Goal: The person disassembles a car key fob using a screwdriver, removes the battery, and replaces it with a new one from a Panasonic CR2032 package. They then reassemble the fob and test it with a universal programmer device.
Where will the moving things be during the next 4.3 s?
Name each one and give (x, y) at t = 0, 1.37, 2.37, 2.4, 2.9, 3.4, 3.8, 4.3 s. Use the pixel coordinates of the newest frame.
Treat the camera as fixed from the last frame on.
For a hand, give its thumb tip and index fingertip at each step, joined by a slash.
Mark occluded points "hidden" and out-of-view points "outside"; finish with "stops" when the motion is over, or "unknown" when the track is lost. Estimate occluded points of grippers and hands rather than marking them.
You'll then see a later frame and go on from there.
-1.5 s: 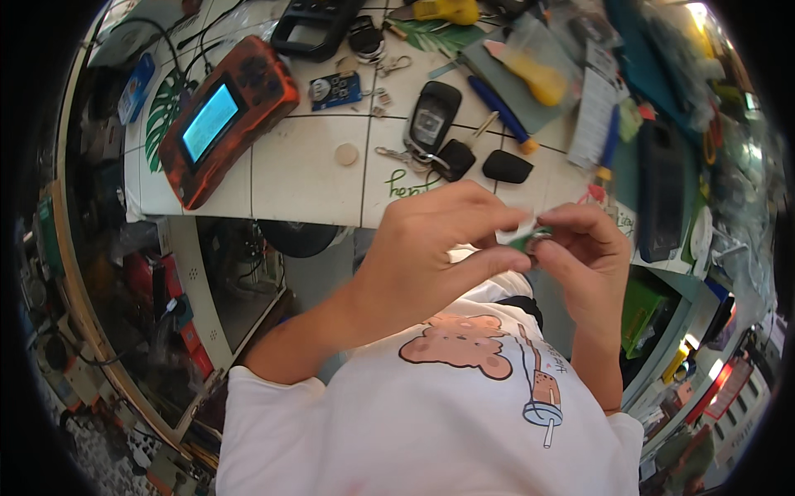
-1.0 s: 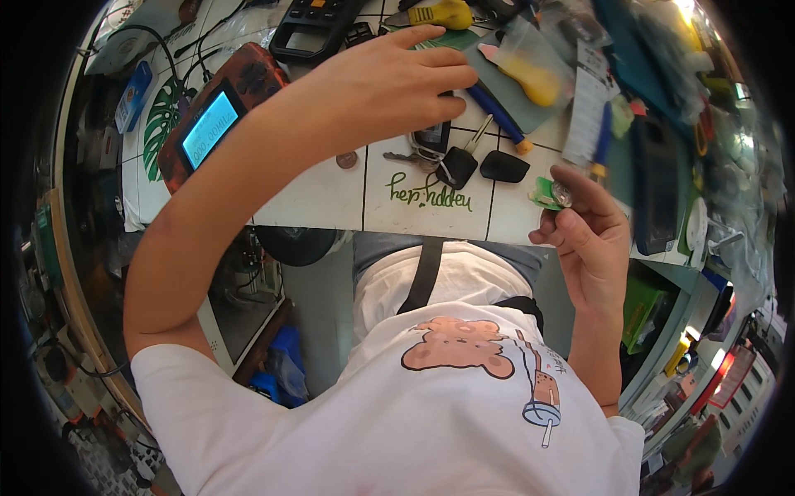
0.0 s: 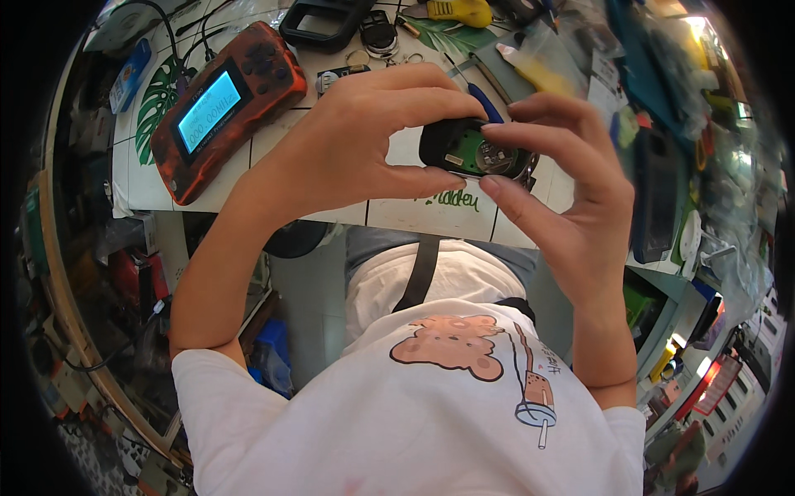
small green circuit board with coin battery: (482, 151) (229, 99) hidden hidden hidden hidden hidden hidden
black flip key fob with attached keys: (472, 148) (235, 93) (493, 144) (493, 144) (494, 155) (507, 176) (515, 182) (511, 193)
black key fob battery cover: (516, 168) (516, 168) (510, 166) (510, 167) (504, 176) (506, 192) (504, 196) (501, 205)
left hand: (437, 172)/(479, 114) (179, 122)/(286, 42) (464, 146)/(509, 140) (466, 147)/(511, 141) (471, 151)/(515, 144) (497, 187)/(509, 149) (518, 209)/(501, 126) (522, 204)/(507, 136)
right hand: (494, 190)/(500, 136) (523, 207)/(524, 168) (492, 190)/(518, 164) (493, 193)/(519, 163) (492, 206)/(511, 153) (533, 175)/(553, 120) (530, 197)/(527, 135) (539, 186)/(531, 143)

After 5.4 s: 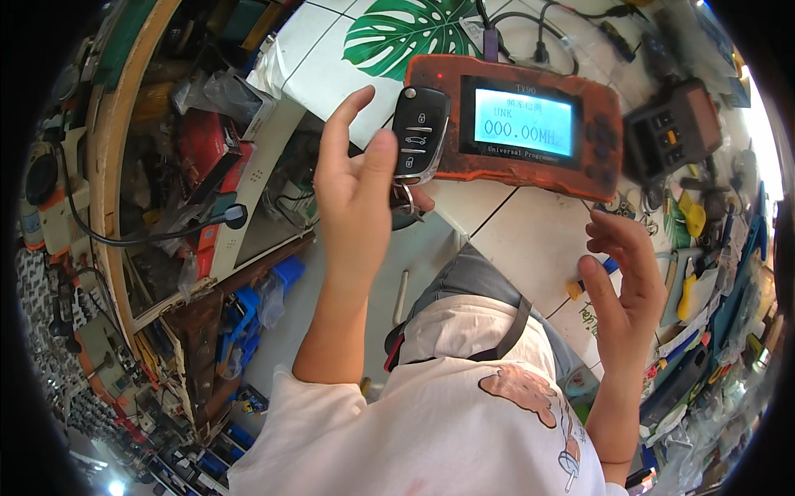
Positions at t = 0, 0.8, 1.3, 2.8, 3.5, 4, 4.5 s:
black flip key fob with attached keys: (419, 134) (425, 122) (429, 115) (569, 289) (563, 271) hidden hidden
left hand: (387, 131)/(379, 95) (404, 158)/(376, 103) (403, 152)/(384, 90) (501, 265)/(486, 179) (486, 295)/(479, 168) (627, 433)/(654, 386) (665, 464)/(669, 455)
right hand: (583, 261)/(594, 220) (598, 260)/(607, 226) (596, 258)/(605, 226) (569, 278)/(572, 222) (559, 367)/(574, 293) (706, 427)/(702, 404) outside

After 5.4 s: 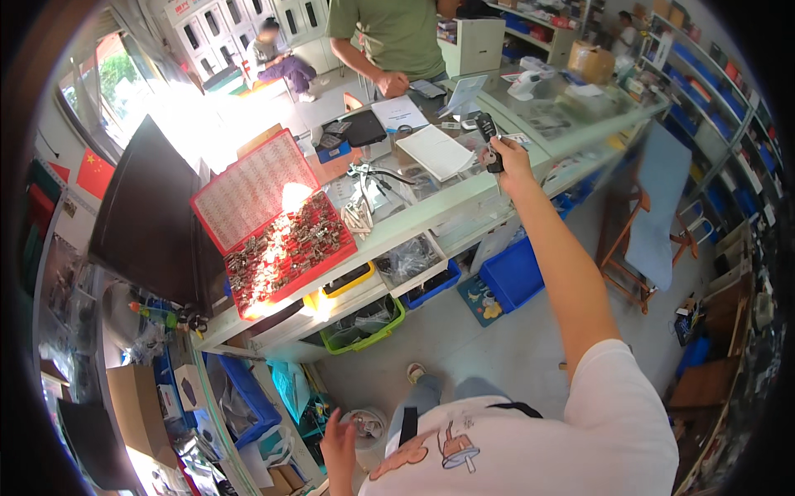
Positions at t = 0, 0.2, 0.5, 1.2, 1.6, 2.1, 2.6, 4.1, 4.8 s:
black flip key fob with attached keys: (487, 129) (452, 129) (417, 109) (408, 104) hidden hidden hidden hidden hidden
red hinged case of key blades: (273, 226) (273, 226) (273, 226) (277, 223) (262, 284) (262, 284) (262, 284) hidden hidden
left hand: (349, 426)/(336, 410) (342, 364)/(330, 347) (365, 371)/(348, 361) (356, 333)/(336, 330) (321, 351)/(307, 350) outside outside unknown
right hand: (492, 137)/(491, 138) (456, 131)/(455, 136) (421, 120)/(423, 122) (303, 148)/(303, 150) (361, 205)/(361, 203) (275, 458)/(276, 460) outside unknown

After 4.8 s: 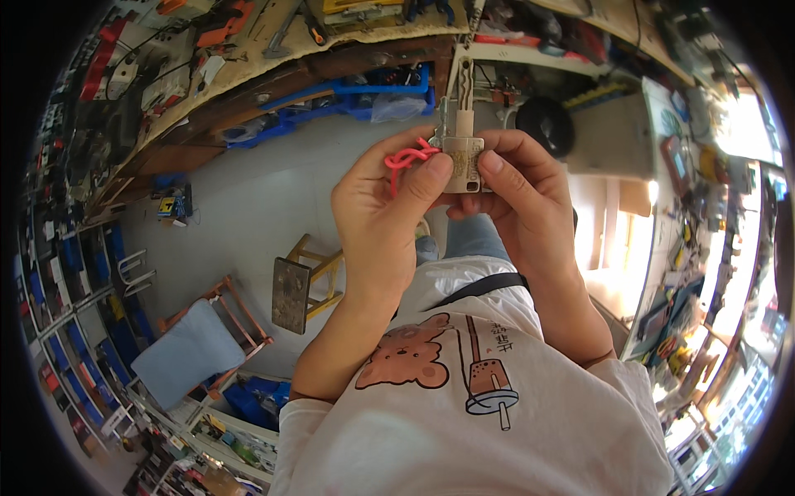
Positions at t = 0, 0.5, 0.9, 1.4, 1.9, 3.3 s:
metal key with red cord: (422, 153) outside outside outside outside outside
long silver square-headed key: (463, 134) outside outside outside (616, 15) outside
left hand: (439, 159)/(432, 128) outside outside outside outside outside
right hand: (489, 156)/(467, 138) outside outside outside (620, 38)/(617, 37) outside

